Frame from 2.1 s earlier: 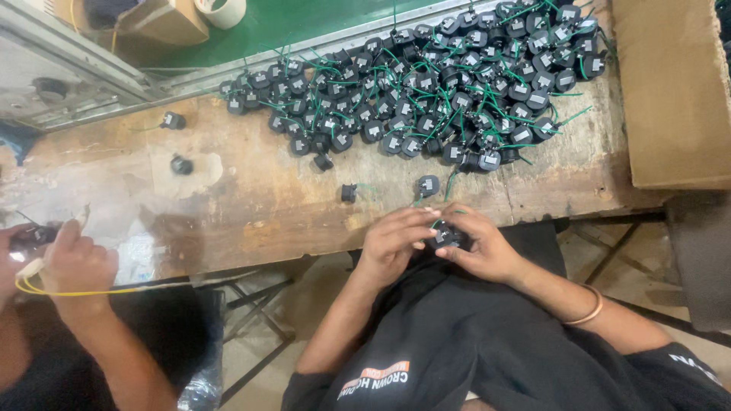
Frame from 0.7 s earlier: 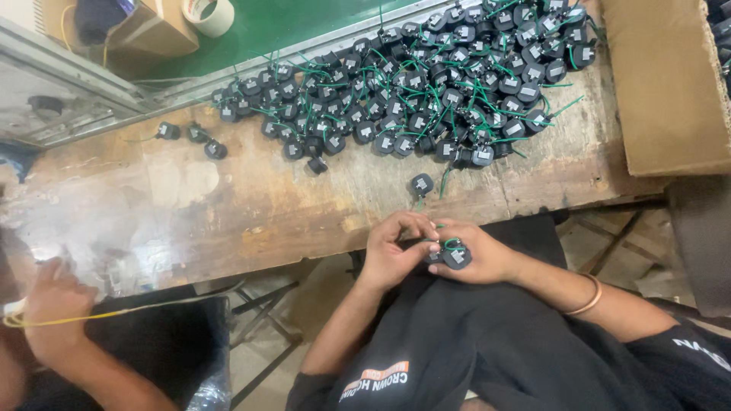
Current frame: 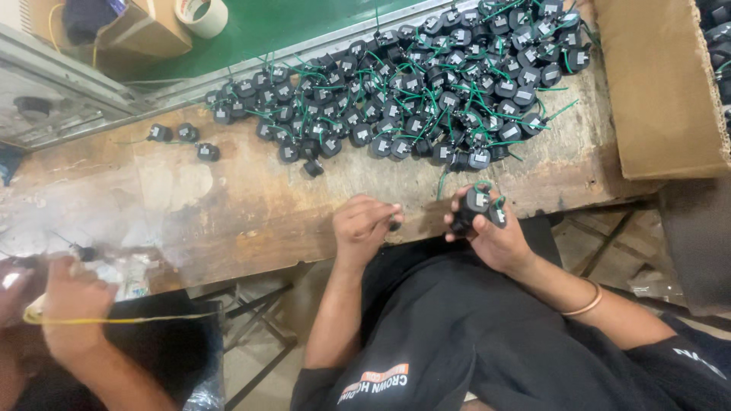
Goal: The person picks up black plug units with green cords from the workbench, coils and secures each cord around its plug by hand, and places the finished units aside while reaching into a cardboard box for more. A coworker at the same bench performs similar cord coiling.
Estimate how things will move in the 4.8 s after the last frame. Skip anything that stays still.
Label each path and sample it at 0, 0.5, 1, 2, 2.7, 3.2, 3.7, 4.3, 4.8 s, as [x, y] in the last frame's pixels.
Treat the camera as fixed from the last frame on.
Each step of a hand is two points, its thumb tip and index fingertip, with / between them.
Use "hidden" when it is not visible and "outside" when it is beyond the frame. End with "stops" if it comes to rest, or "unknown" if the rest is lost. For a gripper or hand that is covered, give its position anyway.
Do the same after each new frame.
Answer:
black plug with green cord: [496, 213] [482, 223] [484, 223] [483, 214] [474, 229] outside hidden hidden hidden
black plug with green cord: [476, 201] [461, 210] [465, 213] [473, 192] [466, 208] [711, 91] hidden hidden hidden
black plug with green cord: [393, 223] [439, 234] [441, 237] [443, 199] [436, 212] [666, 106] hidden hidden hidden
black plug with green cord: [360, 135] [360, 135] [360, 135] [445, 222] [436, 234] hidden hidden hidden hidden
black plug with green cord: [380, 146] [380, 146] [380, 146] [380, 146] [380, 146] [380, 146] [371, 189] [436, 238] [433, 240]
left hand: [403, 214]/[400, 207] [422, 234]/[421, 226] [394, 176]/[385, 155] [432, 216]/[428, 209] [428, 226]/[411, 217] [396, 184]/[374, 140] [378, 188]/[365, 163] [424, 223]/[443, 210] [437, 233]/[419, 226]
right hand: [477, 222]/[462, 195] [453, 235]/[448, 208] [458, 237]/[450, 210] [456, 227]/[457, 188] [442, 244]/[450, 204] [643, 138]/[695, 104] [683, 122]/[704, 105] [432, 251]/[420, 221] [430, 244]/[426, 227]

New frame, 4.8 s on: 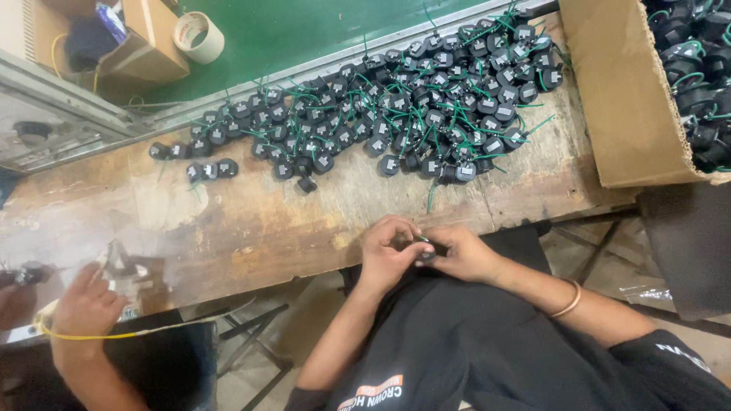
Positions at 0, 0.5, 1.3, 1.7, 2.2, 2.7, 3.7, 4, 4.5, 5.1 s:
black plug with green cord: [425, 251] [442, 227] hidden hidden hidden hidden hidden hidden hidden hidden
black plug with green cord: [388, 166] [388, 166] [435, 224] [433, 223] [443, 222] [440, 218] hidden hidden hidden hidden
black plug with green cord: hidden hidden hidden hidden hidden [402, 215] [448, 230] [450, 231] [450, 224] [439, 242]
black plug with green cord: hidden hidden hidden hidden [373, 146] [373, 146] [373, 146] [366, 182] [390, 221] [421, 238]
left hand: [430, 246]/[412, 240] [415, 206]/[400, 190] [408, 219]/[413, 207] [417, 230]/[413, 220] [423, 169]/[414, 143] [404, 210]/[403, 200] [364, 175]/[353, 153] [372, 181]/[366, 171] [387, 216]/[388, 204] [424, 228]/[408, 222]
right hand: [424, 258]/[419, 241] [422, 242]/[427, 225] [425, 241]/[421, 201] [428, 236]/[422, 213] [433, 234]/[430, 211] [426, 242]/[426, 202] [418, 250]/[429, 233] [420, 247]/[424, 232] [423, 241]/[417, 203] [415, 251]/[415, 227]

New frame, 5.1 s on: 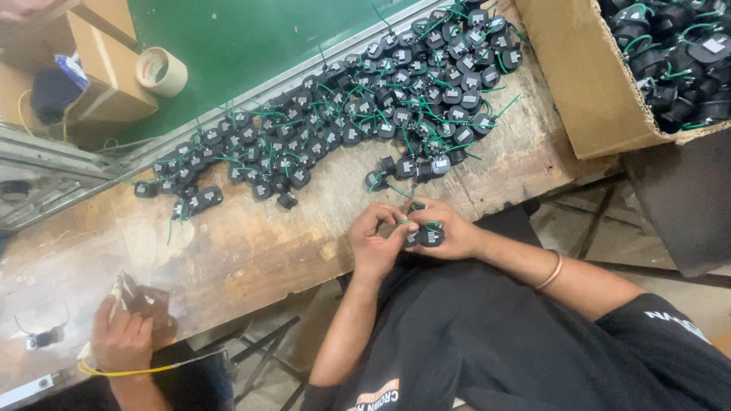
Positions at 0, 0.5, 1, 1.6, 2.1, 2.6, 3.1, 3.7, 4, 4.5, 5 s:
black plug with green cord: [432, 236] [455, 195] [450, 193] [450, 194] [452, 201] [463, 187] [461, 198] hidden hidden hidden hidden
black plug with green cord: [411, 236] [432, 192] [431, 187] [433, 186] [431, 195] [444, 182] [440, 191] hidden hidden hidden hidden
black plug with green cord: [375, 180] [372, 187] [389, 199] [412, 215] [410, 229] [412, 217] [408, 234] hidden hidden hidden hidden
left hand: [415, 226]/[397, 222] [382, 197]/[376, 177] [339, 217]/[336, 208] [396, 216]/[397, 207] [406, 207]/[392, 201] [422, 207]/[415, 201] [413, 194]/[399, 190] [382, 184]/[374, 164] [376, 183]/[369, 165] [458, 265]/[472, 229] [385, 357]/[476, 304]
right hand: [410, 249]/[406, 226] [442, 207]/[422, 192] [440, 203]/[418, 181] [432, 209]/[420, 187] [432, 222]/[418, 195] [445, 206]/[433, 178] [438, 220]/[430, 189] outside outside [450, 281]/[408, 223] [544, 296]/[427, 298]

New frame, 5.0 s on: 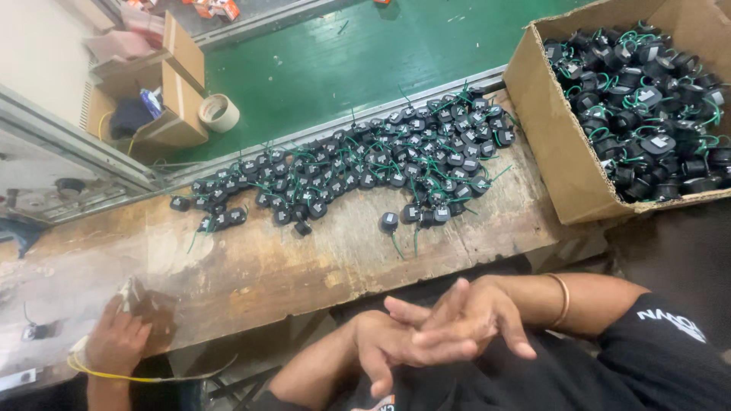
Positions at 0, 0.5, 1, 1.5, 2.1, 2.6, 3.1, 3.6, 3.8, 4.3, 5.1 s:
black plug with green cord: [389, 220] [389, 220] [389, 220] [375, 247] [389, 275] [394, 267] [394, 260] hidden hidden hidden hidden
black plug with green cord: hidden hidden hidden hidden [304, 216] [304, 216] [379, 258] [393, 277] [394, 277] [403, 266] hidden
black plug with green cord: hidden hidden hidden [319, 212] [319, 212] [319, 212] [319, 212] [319, 212] [319, 212] [348, 244] [397, 278]
left hand: [372, 392]/[466, 348] [453, 290]/[443, 262] [388, 251]/[401, 230] [371, 239]/[373, 234] [394, 272]/[381, 265] [326, 244]/[315, 237] [378, 249]/[374, 239] [384, 274]/[382, 270] [393, 271]/[381, 271] [340, 244]/[336, 233] [401, 269]/[383, 268]
right hand: [534, 352]/[420, 339] [420, 314]/[393, 273] [434, 275]/[422, 250] [406, 274]/[394, 241] [400, 288]/[390, 263] [396, 282]/[383, 263] [395, 277]/[386, 243] [392, 295]/[387, 271] [390, 290]/[385, 267] [396, 277]/[386, 258] [393, 295]/[391, 276]

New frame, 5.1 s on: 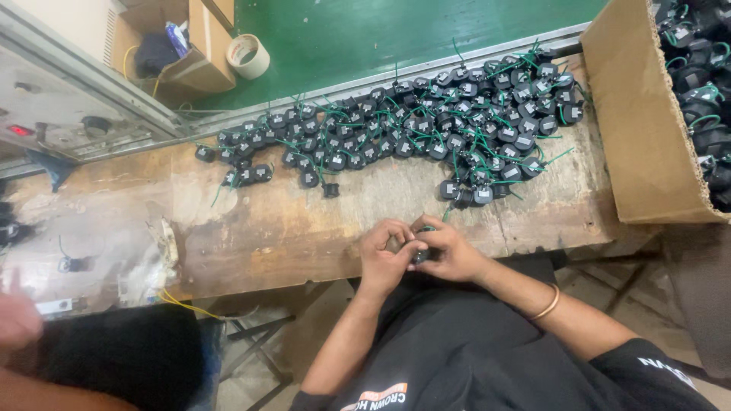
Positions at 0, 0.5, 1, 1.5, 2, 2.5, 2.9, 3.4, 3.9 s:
black plug with green cord: [420, 251] [423, 247] [437, 255] [433, 261] [425, 274] [428, 275] [426, 276] [428, 274] [435, 272]
bunch of black plugs with green cords: [247, 153] [247, 153] [247, 153] [254, 160] [374, 193] [407, 210] stops
bunch of black plugs with green cords: hidden hidden [285, 125] [285, 125] [285, 125] [285, 125] [301, 128] [369, 187] [355, 192]
left hand: [425, 242]/[406, 239] [424, 245]/[413, 238] [312, 200]/[300, 194] [265, 148]/[238, 127] [380, 196]/[358, 161] [362, 158]/[350, 135] [310, 127]/[301, 101] [387, 192]/[366, 169] [346, 257]/[352, 242]
right hand: [412, 267]/[412, 247] [414, 265]/[412, 246] [412, 273]/[423, 256] [413, 277]/[422, 261] [407, 286]/[418, 268] [408, 281]/[413, 270] [406, 280]/[402, 268] [409, 277]/[406, 266] [411, 279]/[410, 270]

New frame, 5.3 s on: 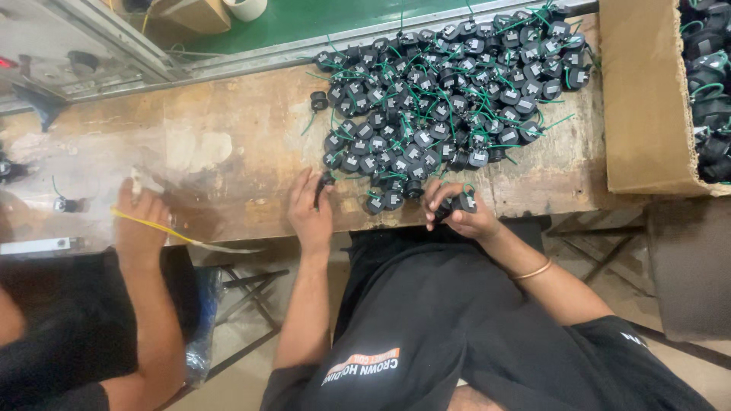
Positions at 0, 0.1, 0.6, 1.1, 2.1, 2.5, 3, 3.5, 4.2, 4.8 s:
black plug with green cord: [466, 202] [466, 201] [463, 209] [449, 233] hidden hidden hidden hidden hidden hidden
black plug with green cord: [326, 182] [326, 183] [329, 207] [428, 228] hidden hidden hidden hidden hidden hidden
black plug with green cord: hidden hidden hidden hidden hidden [308, 187] [424, 237] [421, 254] [445, 236] hidden
black plug with green cord: hidden hidden hidden hidden [373, 207] [373, 207] [373, 207] [373, 207] [337, 203] [432, 246]
left hand: [330, 188]/[321, 172] [332, 197]/[323, 177] [322, 198]/[312, 190] [421, 232]/[418, 225] [332, 190]/[335, 178] [305, 188]/[302, 180] [428, 213]/[431, 207] [421, 248]/[402, 237] [331, 193]/[329, 180] [433, 229]/[436, 221]
right hand: [459, 216]/[437, 209] [459, 213]/[437, 207] [444, 220]/[424, 197] [424, 249]/[422, 227] unknown

